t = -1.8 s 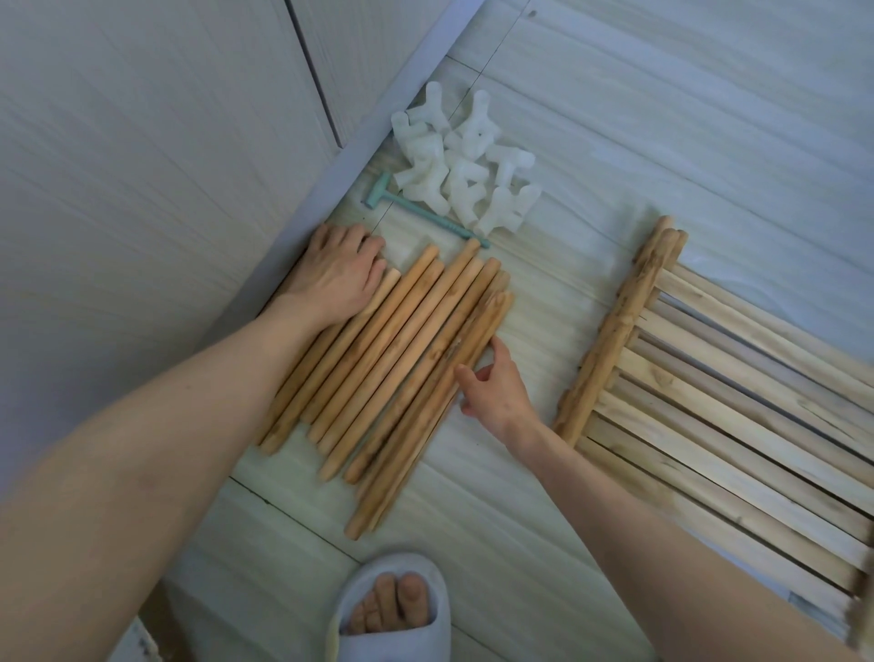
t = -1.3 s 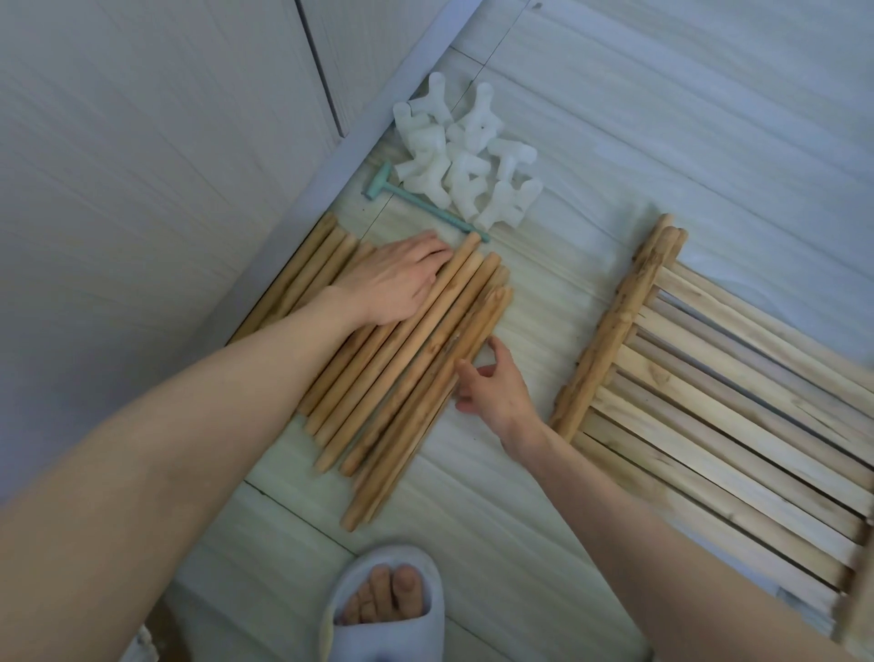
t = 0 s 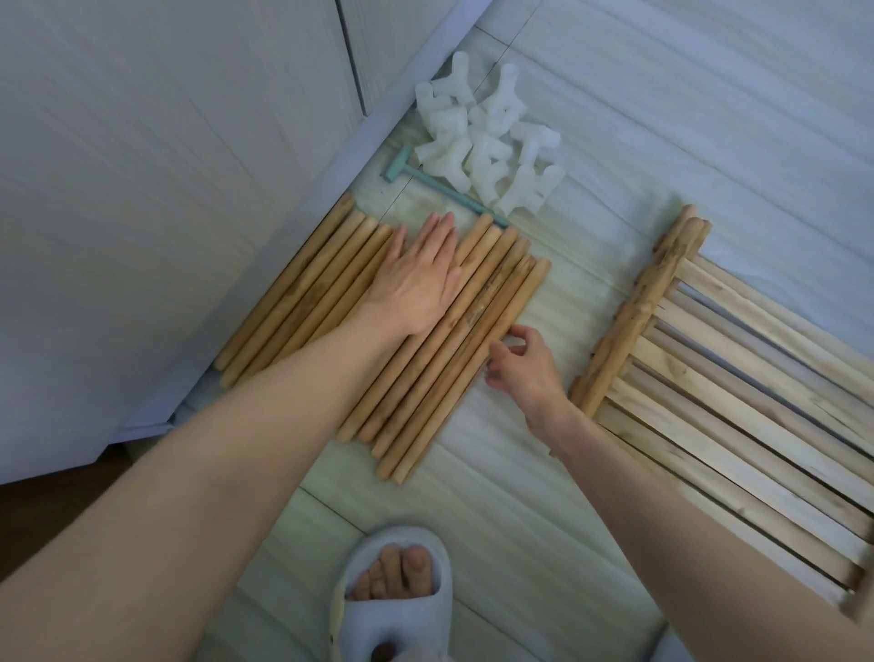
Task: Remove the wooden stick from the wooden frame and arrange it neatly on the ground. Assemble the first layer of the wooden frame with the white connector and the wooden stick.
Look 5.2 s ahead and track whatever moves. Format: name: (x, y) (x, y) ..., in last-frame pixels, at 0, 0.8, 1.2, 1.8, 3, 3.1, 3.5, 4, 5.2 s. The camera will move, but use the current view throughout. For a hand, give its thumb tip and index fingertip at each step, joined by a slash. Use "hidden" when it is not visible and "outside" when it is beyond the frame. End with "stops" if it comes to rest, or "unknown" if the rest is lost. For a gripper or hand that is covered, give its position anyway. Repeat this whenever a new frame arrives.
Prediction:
slatted wooden shelf panel: (758, 416) (758, 416) (787, 400) outside hidden hidden hidden outside outside
stack of slatted wooden panels: (744, 437) (744, 437) (775, 413) outside outside stops
bunch of wooden sticks: (382, 328) (394, 356) stops
round wooden stick: (471, 371) (537, 420) stops
left hand: (456, 265)/(450, 227) (583, 374)/(587, 325) (629, 427)/(628, 357) (738, 214)/(754, 164) unknown
right hand: (494, 337)/(504, 325) (641, 370)/(638, 354) (678, 486)/(714, 395) (864, 299)/(862, 227) unknown

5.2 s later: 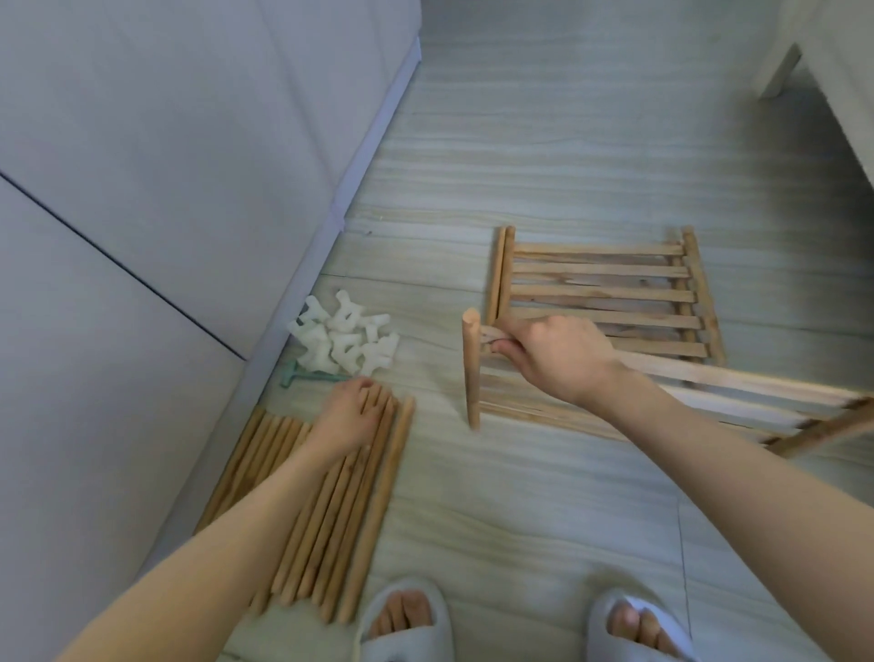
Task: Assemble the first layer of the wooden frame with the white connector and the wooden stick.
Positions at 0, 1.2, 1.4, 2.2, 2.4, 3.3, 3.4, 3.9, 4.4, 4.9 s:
white plastic connector: (378, 352) (388, 339) (393, 336) (437, 334) (455, 336) (458, 332) (455, 333) (477, 320) (475, 322) (482, 330)
left hand: (376, 402)/(371, 379) (374, 335)/(378, 330) (368, 318)/(397, 324) (435, 340)/(445, 277) (441, 351)/(478, 293) (458, 311)/(472, 288) (455, 315)/(464, 288) (470, 307)/(478, 306) (478, 256)/(466, 313) (481, 269)/(484, 319)
right hand: (489, 334)/(495, 325) (482, 351)/(497, 348) (483, 357)/(495, 351) (484, 347)/(500, 351) (483, 348)/(498, 351) (483, 345)/(500, 349) (484, 345)/(499, 349) (485, 342)/(494, 337) stops

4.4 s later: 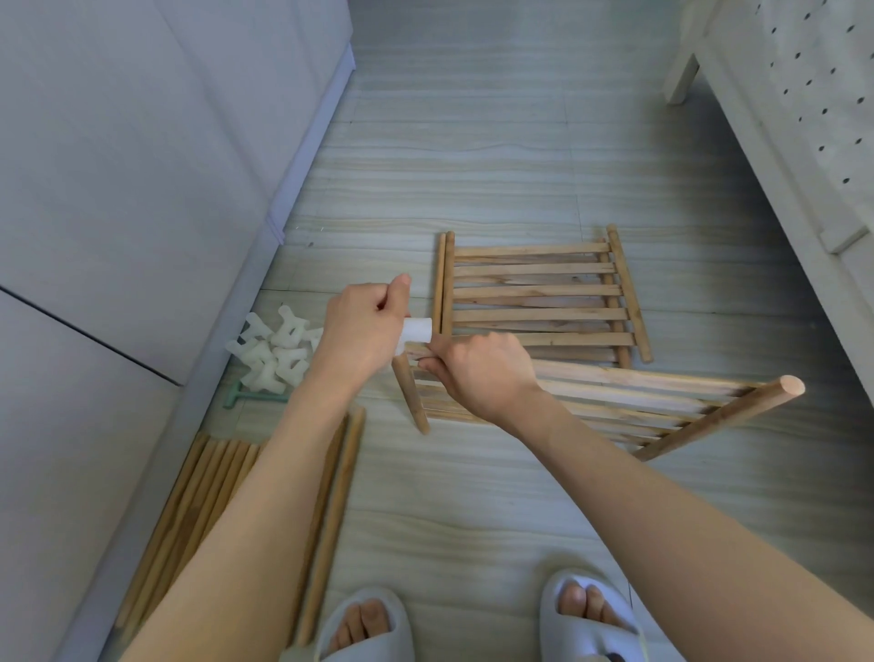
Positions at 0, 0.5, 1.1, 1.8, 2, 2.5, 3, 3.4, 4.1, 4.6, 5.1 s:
slatted wooden shelf panel: (567, 396) (573, 397) (569, 396) (572, 401) (572, 397) (573, 398) (573, 396) (571, 398) (564, 384) (570, 392) (587, 419)
round wooden stick: (332, 525) (332, 525) (332, 525) (332, 525) (332, 525) (332, 525) (332, 525) (332, 525) (348, 479) (417, 337) (453, 344)
white plastic connector: (406, 332) (413, 339) (417, 341) (414, 344) (422, 334) (418, 341) (418, 338) (407, 343) (412, 324) (404, 342) (429, 356)
left hand: (401, 268)/(395, 324) (406, 281)/(413, 328) (383, 315)/(404, 336) (392, 308)/(403, 336) (396, 294)/(408, 322) (408, 289)/(408, 323) (418, 288)/(414, 328) (350, 337)/(381, 343) (362, 458)/(354, 448) (396, 265)/(419, 275) (429, 310)/(443, 321)
right hand: (417, 351)/(430, 341) (420, 351)/(433, 340) (442, 357)/(463, 355) (442, 360)/(464, 362) (441, 355)/(468, 363) (440, 360)/(468, 369) (443, 357)/(472, 366) (442, 357)/(467, 360) (444, 347)/(477, 353) (447, 349)/(453, 360) (460, 360)/(455, 357)

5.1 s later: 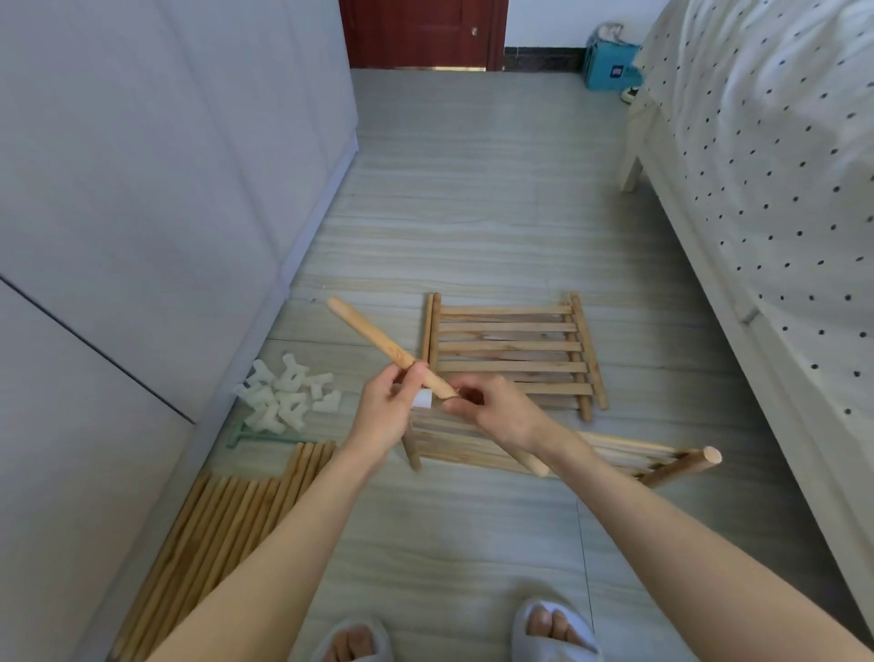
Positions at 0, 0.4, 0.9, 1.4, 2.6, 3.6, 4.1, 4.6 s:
slatted wooden shelf panel: (539, 448) (524, 472) (510, 525) (509, 522) (514, 527) (510, 489) (489, 411) (487, 383)
round wooden stick: (437, 386) (558, 412) (574, 530) (541, 524) (547, 518) (539, 467) (512, 358) (494, 325)
white plastic connector: (418, 397) (406, 422) (379, 475) (376, 471) (383, 452) (385, 435) (371, 344) (378, 323)
left hand: (419, 361)/(430, 370) (386, 375)/(403, 409) (355, 423)/(377, 462) (355, 424)/(373, 463) (377, 404)/(398, 428) (386, 393)/(403, 414) (315, 435)/(322, 424) (329, 413)/(324, 385)
right hand: (442, 400)/(439, 398) (531, 391)/(526, 375) (529, 474)/(533, 452) (490, 480)/(497, 452) (574, 516)/(573, 489) (557, 450)/(557, 447) (495, 372)/(489, 365) (490, 352)/(488, 348)

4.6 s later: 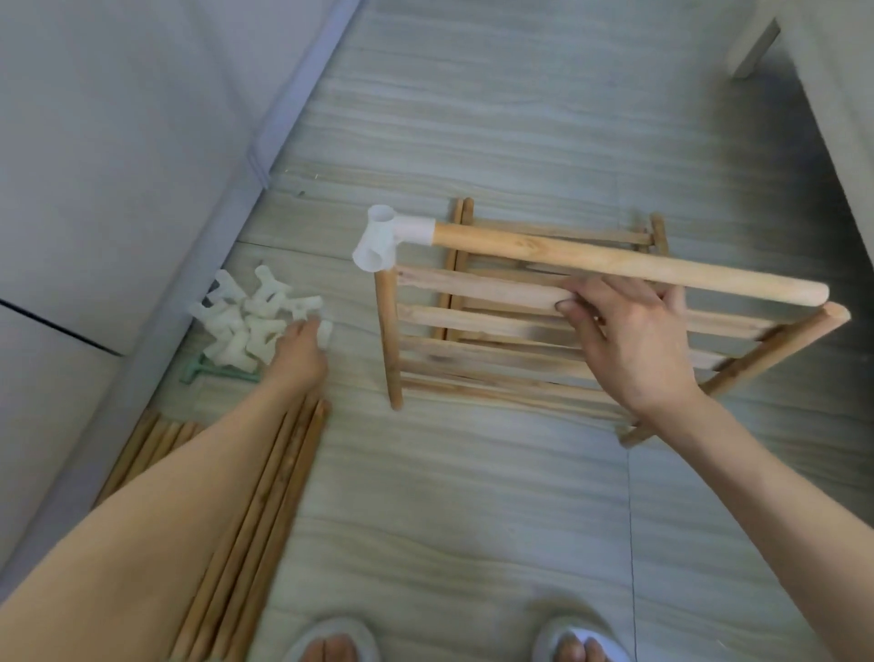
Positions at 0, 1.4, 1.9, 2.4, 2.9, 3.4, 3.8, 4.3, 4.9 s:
slatted wooden shelf panel: (553, 348) (585, 560) outside outside outside (612, 612) (622, 621) (638, 640) outside
round wooden stick: (621, 263) (632, 484) (682, 586) (671, 582) (675, 582) (637, 512) (654, 510) (656, 527) (742, 566)
white plastic connector: (388, 235) hidden (320, 557) (320, 556) (320, 563) (339, 489) (342, 510) (326, 521) hidden
white plastic connector: (318, 334) (552, 504) (621, 548) (588, 566) (616, 548) outside outside outside outside
left hand: (314, 353)/(309, 314) (522, 481)/(541, 458) (589, 504)/(596, 493) (574, 488)/(581, 485) (574, 480)/(592, 488) (676, 559)/(658, 479) (680, 524)/(685, 485) (682, 527)/(696, 481) (623, 487)/(693, 463)
right hand: (568, 300)/(562, 293) (593, 534)/(587, 458) (694, 612)/(704, 495) (595, 578)/(612, 506) (606, 569)/(611, 478) outside outside outside unknown

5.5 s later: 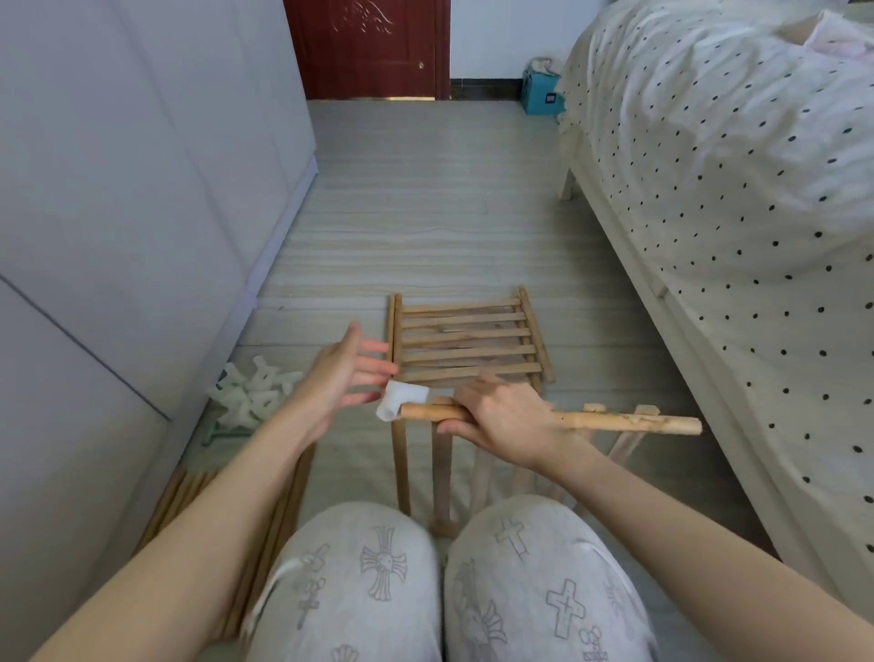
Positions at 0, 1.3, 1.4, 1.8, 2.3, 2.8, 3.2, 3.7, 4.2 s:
slatted wooden shelf panel: (526, 471) (508, 480) (508, 479) (503, 474) (502, 463) (503, 463) (443, 394) (449, 421) (445, 454)
round wooden stick: (400, 464) (367, 476) (367, 476) (376, 483) (385, 495) (390, 495) (339, 373) (409, 373) (431, 408)
white plastic connector: hidden hidden hidden hidden hidden hidden (284, 444) (271, 426) (302, 411)
white plastic connector: (399, 399) (377, 427) (378, 426) (384, 431) (387, 448) (395, 444) (417, 310) (543, 332) (561, 406)
left hand: (357, 323)/(394, 346) (357, 376)/(374, 396) (361, 381)/(378, 399) (382, 374)/(408, 395) (401, 390)/(445, 405) (400, 388)/(448, 414) (375, 289)/(415, 362) (467, 306)/(463, 378) (429, 366)/(402, 408)
right hand: (436, 422)/(458, 402) (421, 429)/(445, 419) (420, 430)/(443, 418) (425, 430)/(441, 416) (475, 439)/(490, 403) (471, 436)/(520, 426) (490, 344)/(528, 357) (576, 347)/(547, 337) (535, 368)/(570, 410)

